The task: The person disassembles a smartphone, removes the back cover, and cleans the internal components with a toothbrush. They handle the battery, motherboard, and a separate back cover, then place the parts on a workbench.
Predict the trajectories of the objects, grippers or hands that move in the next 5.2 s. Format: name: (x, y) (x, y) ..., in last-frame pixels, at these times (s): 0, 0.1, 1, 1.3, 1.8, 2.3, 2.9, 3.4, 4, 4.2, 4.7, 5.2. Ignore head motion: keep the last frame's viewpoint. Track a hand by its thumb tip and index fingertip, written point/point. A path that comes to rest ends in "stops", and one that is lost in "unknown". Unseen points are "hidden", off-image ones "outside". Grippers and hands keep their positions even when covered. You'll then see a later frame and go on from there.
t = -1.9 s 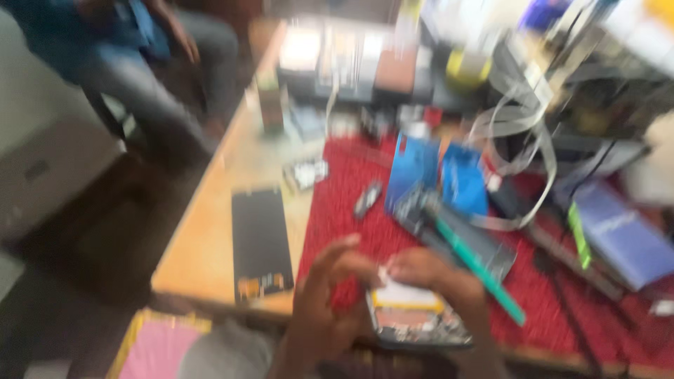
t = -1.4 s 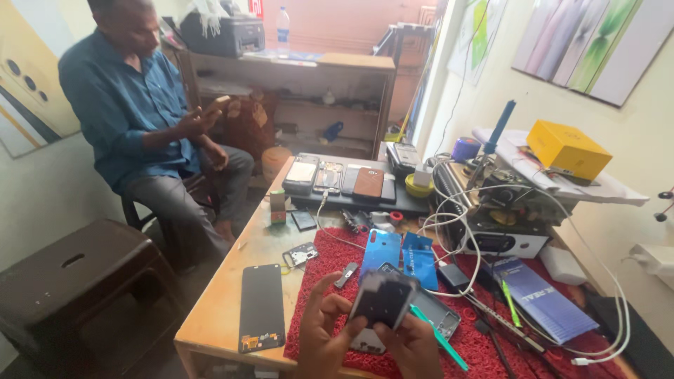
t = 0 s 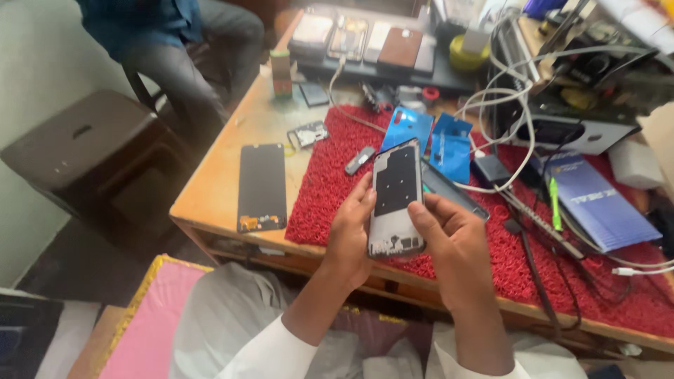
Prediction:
opened smartphone body with yellow-edged battery: (397, 199) (392, 198) (367, 190) (351, 192) (336, 208) (338, 208) (331, 210) stops
teal toothbrush: (474, 223) (474, 223) (474, 223) (474, 223) (444, 222) (431, 235) (437, 269) (455, 248) (447, 264) (446, 278) (448, 276) (447, 282)
left hand: (371, 190)/(377, 170) (371, 193)/(379, 172) (356, 191)/(356, 168) (330, 198)/(355, 171) (311, 197)/(344, 169) (304, 194)/(349, 171) (293, 194)/(338, 170) stops
right hand: (415, 206)/(404, 195) (413, 204)/(401, 190) (363, 242)/(369, 200) (348, 256)/(359, 208) (432, 234)/(441, 209) (423, 245)/(417, 218) (438, 271)/(415, 245) (446, 253)/(435, 230) (445, 274)/(425, 249) (448, 282)/(420, 256) (447, 277)/(424, 253) (451, 283)/(425, 261)

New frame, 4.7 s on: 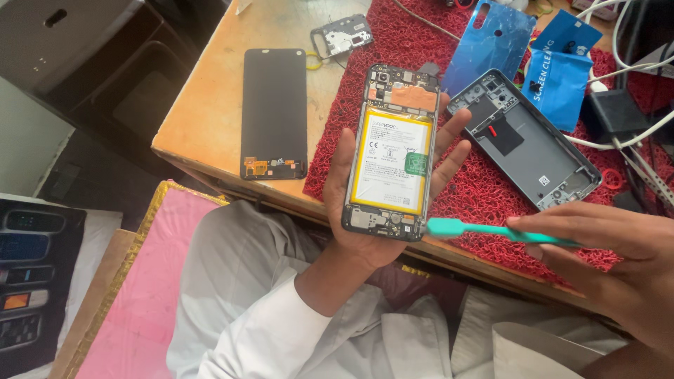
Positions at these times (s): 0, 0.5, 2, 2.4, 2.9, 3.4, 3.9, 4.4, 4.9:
opened smartphone body with yellow-edged battery: (392, 154) (394, 152) (401, 143) (403, 136) (427, 135) (439, 141) (421, 153) (411, 156) (407, 160)
teal toothbrush: (516, 234) (511, 240) (497, 248) (504, 244) (496, 230) (516, 234) (517, 249) (524, 253) (518, 260)
left hand: (340, 122)/(419, 86) (342, 123)/(418, 88) (359, 122)/(421, 113) (363, 117)/(424, 104) (383, 109)/(444, 85) (392, 118)/(457, 102) (382, 124)/(443, 114) (376, 129)/(432, 115) (374, 132)/(435, 120)
right hand: (540, 253)/(512, 217) (541, 259)/(508, 225) (518, 264)/(507, 237) (520, 268)/(507, 239) (537, 253)/(511, 228) (530, 250)/(515, 230) (540, 277)/(516, 247) (535, 274)/(518, 241) (528, 283)/(512, 249)

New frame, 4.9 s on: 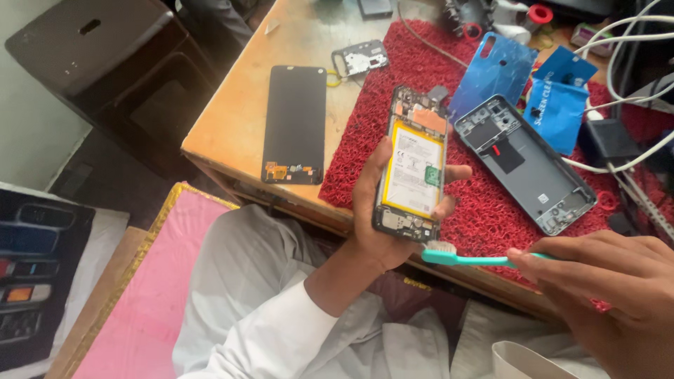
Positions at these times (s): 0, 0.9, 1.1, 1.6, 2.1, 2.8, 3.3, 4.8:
teal toothbrush: (512, 261) (492, 260) (501, 264) (505, 273) (501, 268) (517, 277) (506, 277) (505, 282)
left hand: (382, 139)/(438, 130) (382, 135)/(440, 125) (383, 139)/(442, 131) (385, 145)/(441, 133) (379, 147)/(438, 138) (379, 147)/(434, 145) (376, 149)/(434, 140) (380, 149)/(433, 151)
right hand: (521, 284)/(506, 251) (515, 289)/(494, 252) (519, 289)/(496, 256) (514, 296)/(493, 264) (516, 294)/(498, 261) (529, 299)/(514, 259) (518, 301)/(494, 262) (517, 306)/(497, 265)

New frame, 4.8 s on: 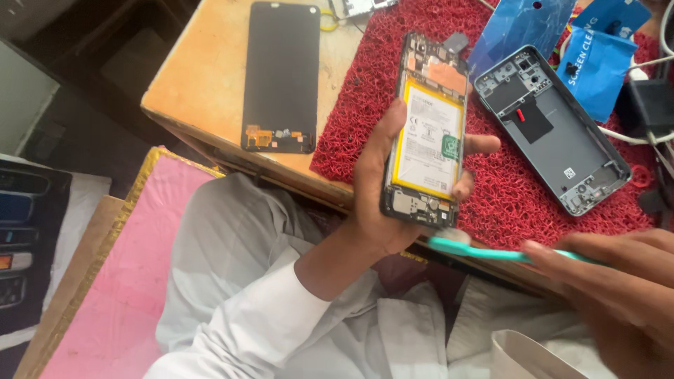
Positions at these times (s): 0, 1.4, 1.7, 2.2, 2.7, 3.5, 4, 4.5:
opened smartphone body with yellow-edged battery: (428, 131) (442, 135) (444, 135) (374, 122) (390, 119) (395, 103) (400, 121) (404, 113)
teal toothbrush: (529, 257) outside outside outside stops
small black and grey speaker module: (455, 44) (455, 44) (455, 44) (455, 44) (596, 150) (557, 229) (540, 193) (524, 160)
left hand: (391, 104)/(454, 107) (390, 104)/(476, 82) (395, 111)/(474, 86) (325, 108)/(393, 58) (338, 104)/(403, 57) (341, 81)/(414, 61) (344, 95)/(426, 54) (378, 81)/(409, 27)
right hand: (537, 281)/(520, 238) outside outside (492, 82)/(470, 31) (566, 146)/(563, 127) (580, 214)/(540, 181) (549, 229)/(538, 208) (516, 174)/(529, 145)

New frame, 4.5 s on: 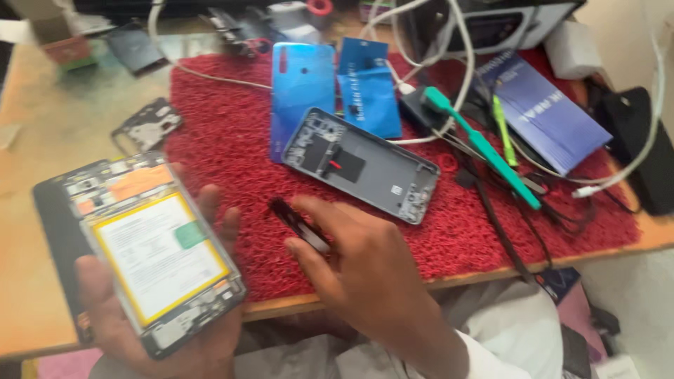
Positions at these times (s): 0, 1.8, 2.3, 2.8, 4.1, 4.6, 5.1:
opened smartphone body with yellow-edged battery: (156, 253) hidden hidden (191, 214) (146, 210) (158, 212) (137, 222)
small black and grey speaker module: (301, 226) hidden hidden (291, 177) stops
right hand: (292, 248)/(298, 214) outside (496, 378)/(523, 376) (554, 363)/(578, 347) unknown

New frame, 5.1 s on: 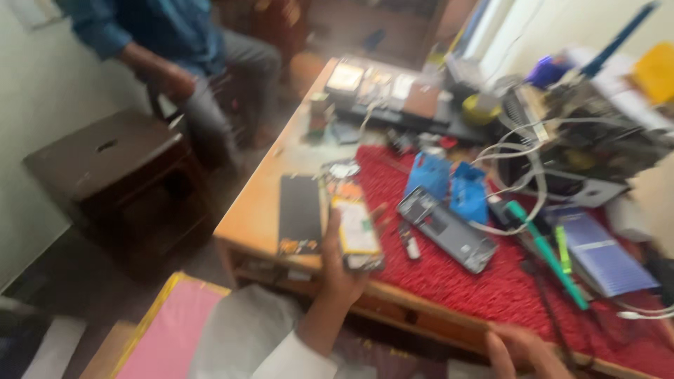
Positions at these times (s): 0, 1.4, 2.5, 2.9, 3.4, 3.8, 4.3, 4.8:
small black and grey speaker module: (409, 241) (401, 243) (398, 247) (397, 249) (405, 247) (389, 271) (395, 257) (402, 273)
left hand: (332, 214)/(356, 197) (312, 210)/(357, 191) (318, 209)/(362, 196) (317, 210)/(361, 196) (314, 212)/(352, 194) (313, 216)/(356, 197) (313, 213)/(346, 194) (315, 212)/(349, 194)

